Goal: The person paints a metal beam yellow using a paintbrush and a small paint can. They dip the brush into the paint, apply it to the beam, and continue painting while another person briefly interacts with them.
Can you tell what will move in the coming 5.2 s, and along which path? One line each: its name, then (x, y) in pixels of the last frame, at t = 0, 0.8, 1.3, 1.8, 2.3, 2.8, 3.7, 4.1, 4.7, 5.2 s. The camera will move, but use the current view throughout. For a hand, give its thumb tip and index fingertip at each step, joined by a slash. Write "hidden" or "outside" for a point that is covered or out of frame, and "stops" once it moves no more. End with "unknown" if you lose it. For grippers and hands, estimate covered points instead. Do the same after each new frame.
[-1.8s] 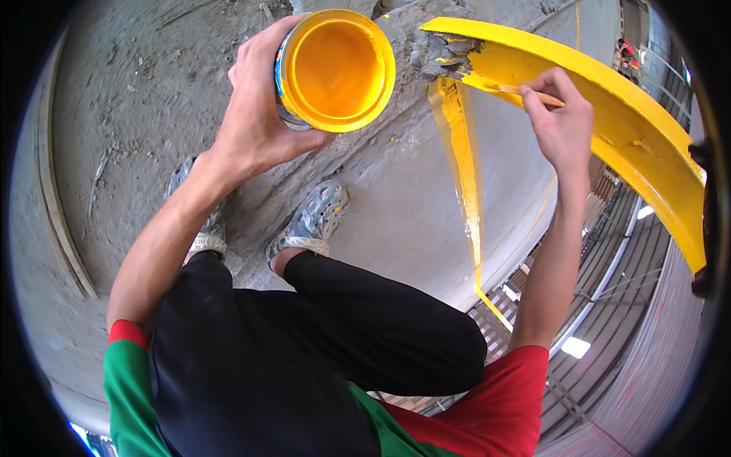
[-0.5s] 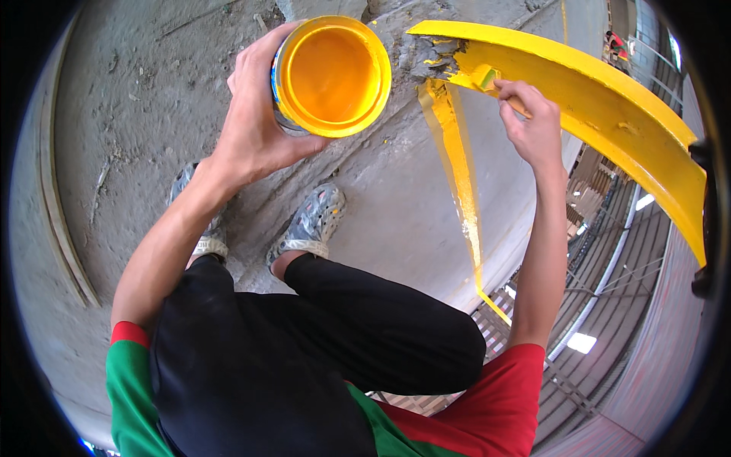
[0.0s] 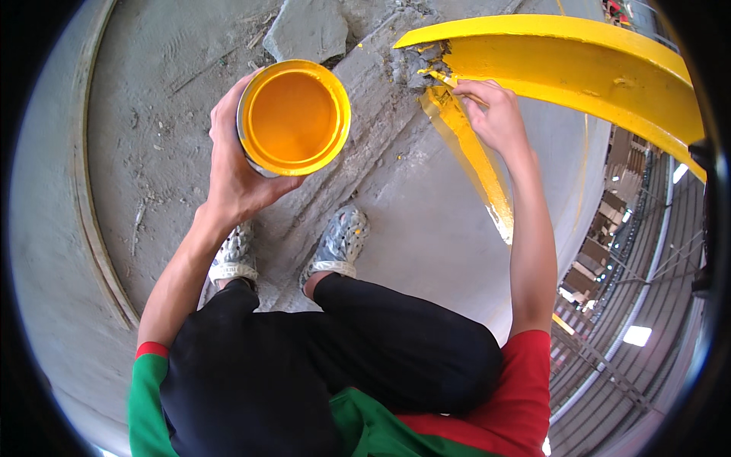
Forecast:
small can of yellow paint: (294, 118) (254, 132) (248, 140) (251, 141) (254, 142) (258, 145) (247, 140) (250, 143) (252, 145) (259, 149)
paintbrush with wooden handle: (453, 85) (465, 94) (472, 75) (463, 88) (456, 87) (462, 90) (469, 82) (435, 79) (450, 80) (512, 101)
left hand: (302, 162)/(252, 78) (277, 187)/(218, 94) (269, 194)/(216, 99) unknown
right hand: (471, 99)/(459, 89) (466, 96)/(472, 96) (470, 73)/(476, 71) (463, 93)/(469, 91) (463, 101)/(462, 93) (463, 102)/(462, 95) (468, 90)/(471, 85) (445, 80)/(436, 76) (454, 87)/(453, 82) (501, 111)/(514, 109)

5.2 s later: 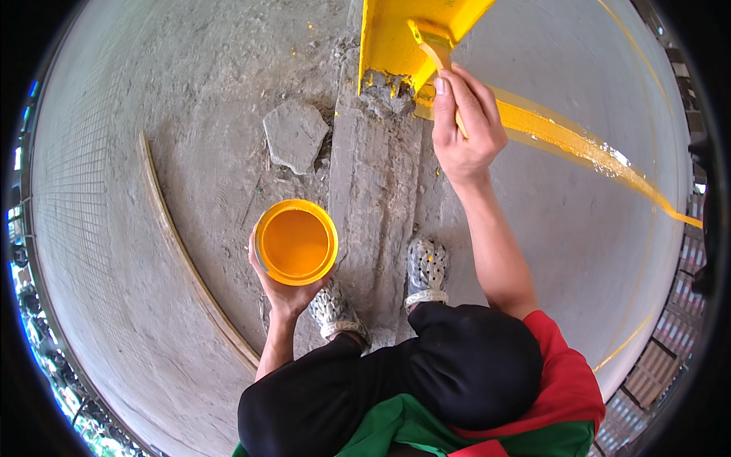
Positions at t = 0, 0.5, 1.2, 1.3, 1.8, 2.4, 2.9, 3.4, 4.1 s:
paintbrush with wooden handle: (439, 66) (410, 104) (634, 326) (632, 376) hidden hidden hidden hidden outside
right hand: (440, 84)/(447, 72) (419, 124)/(423, 113) (652, 311)/(641, 313) (649, 367)/(640, 367) unknown

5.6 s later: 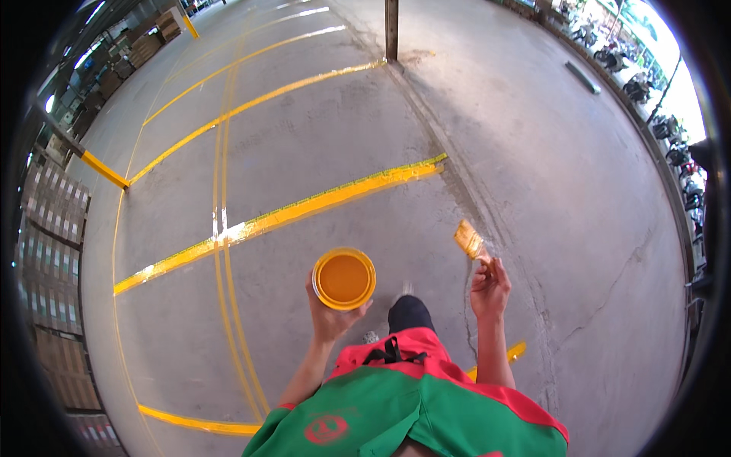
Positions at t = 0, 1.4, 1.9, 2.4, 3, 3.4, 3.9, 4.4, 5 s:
small can of yellow paint: (344, 279) (383, 13) (378, 1) outside outside outside stops
paintbrush with wooden handle: (476, 249) (402, 9) outside outside outside outside stops
left hand: (369, 305)/(320, 268) (387, 19)/(376, 8) (386, 5)/outside outside (393, 3)/outside outside stops
right hand: (499, 260)/(494, 258) (413, 7)/(411, 8) outside stops

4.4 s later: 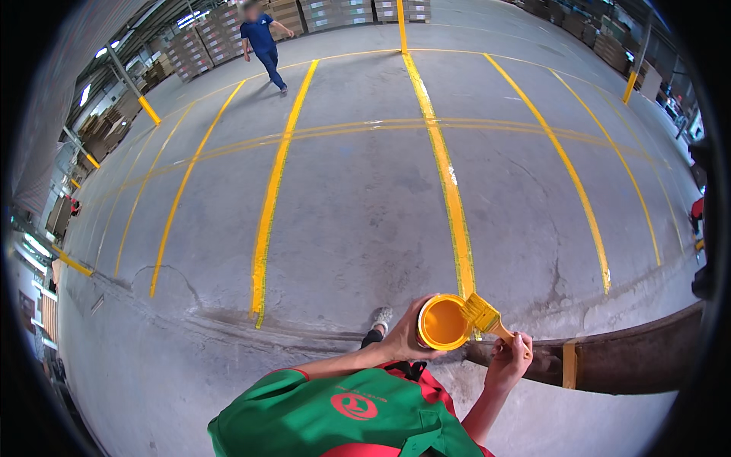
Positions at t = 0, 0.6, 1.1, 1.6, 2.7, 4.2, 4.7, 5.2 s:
paintbrush with wooden handle: (495, 323) (493, 326) (497, 326) (493, 324) (479, 329) (485, 354) (476, 358) (425, 343)
left hand: (442, 354)/(434, 295) (442, 354)/(436, 296) (443, 353)/(439, 294) (440, 350)/(434, 293) (431, 351)/(425, 294) (426, 360)/(430, 298) (430, 361)/(437, 302) (435, 348)/(438, 290)
right hand: (519, 337)/(515, 336) (518, 338)/(514, 337) (520, 339)/(517, 338) (518, 336)/(515, 334) (502, 341)/(498, 337) (491, 361)/(489, 358) (468, 367)/(476, 362) (492, 393)/(518, 370)

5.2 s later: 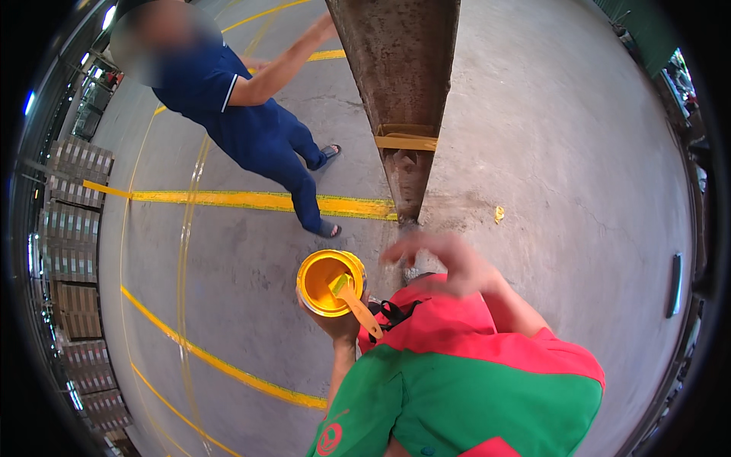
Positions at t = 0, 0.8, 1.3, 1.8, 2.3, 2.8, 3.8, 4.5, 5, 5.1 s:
small can of yellow paint: (331, 283) (323, 293) (326, 294) (329, 295) (333, 297) (332, 298) (333, 299) (332, 302) stops
paintbrush with wooden handle: (354, 304) (344, 311) (348, 311) (351, 314) (355, 315) (353, 316) (354, 317) (354, 320) (356, 326) (356, 326)
left hand: (365, 292)/(302, 284) (358, 299)/(298, 294) (362, 300)/(300, 294) (365, 302)/(302, 296) (367, 304)/(306, 299) (366, 305)/(304, 300) (369, 306)/(306, 301) (368, 309)/(309, 304) (367, 314)/(310, 310) (367, 314)/(310, 310)
right hand: (409, 268)/(385, 238) (404, 182)/(415, 134) (407, 192)/(418, 145) (410, 209)/(422, 163) (405, 207)/(415, 166) (412, 188)/(415, 167) (411, 198)/(406, 182) (411, 204)/(405, 186) (411, 211)/(406, 192) (411, 211)/(406, 192)

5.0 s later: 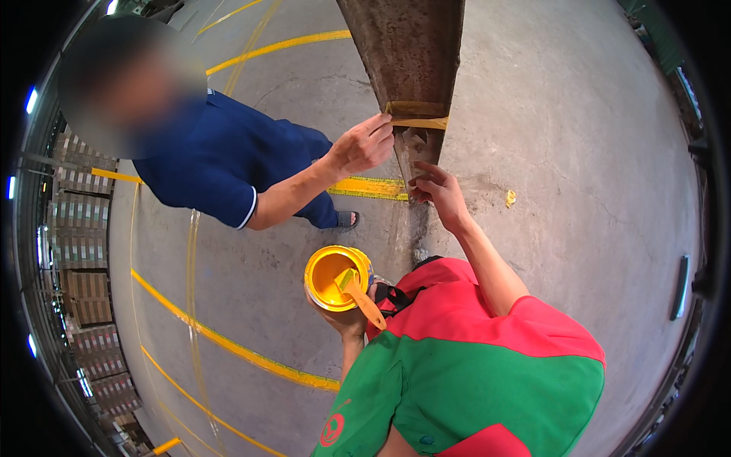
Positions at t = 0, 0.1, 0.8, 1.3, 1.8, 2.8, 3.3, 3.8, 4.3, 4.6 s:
small can of yellow paint: (339, 278) (339, 278) (338, 277) (327, 272) (324, 269) (316, 268) (311, 267) (308, 265) (302, 267) (299, 266)
paintbrush with wooden handle: (361, 298) (361, 298) (360, 297) (345, 292) (341, 287) (331, 285) (326, 284) (324, 285) (318, 285) (312, 287)
left hand: (373, 286)/(315, 280) (373, 287)/(315, 281) (370, 285)/(312, 280) (359, 279)/(303, 272) (355, 279)/(301, 268) unknown
right hand: (420, 183)/(415, 165) (420, 183)/(415, 165) (418, 180)/(413, 163) (473, 88)/(451, 88) (432, 47)/(408, 62) (419, 49)/(396, 60) (419, 53)/(400, 66) (420, 61)/(407, 85) (417, 61)/(401, 84) (434, 124)/(422, 125)

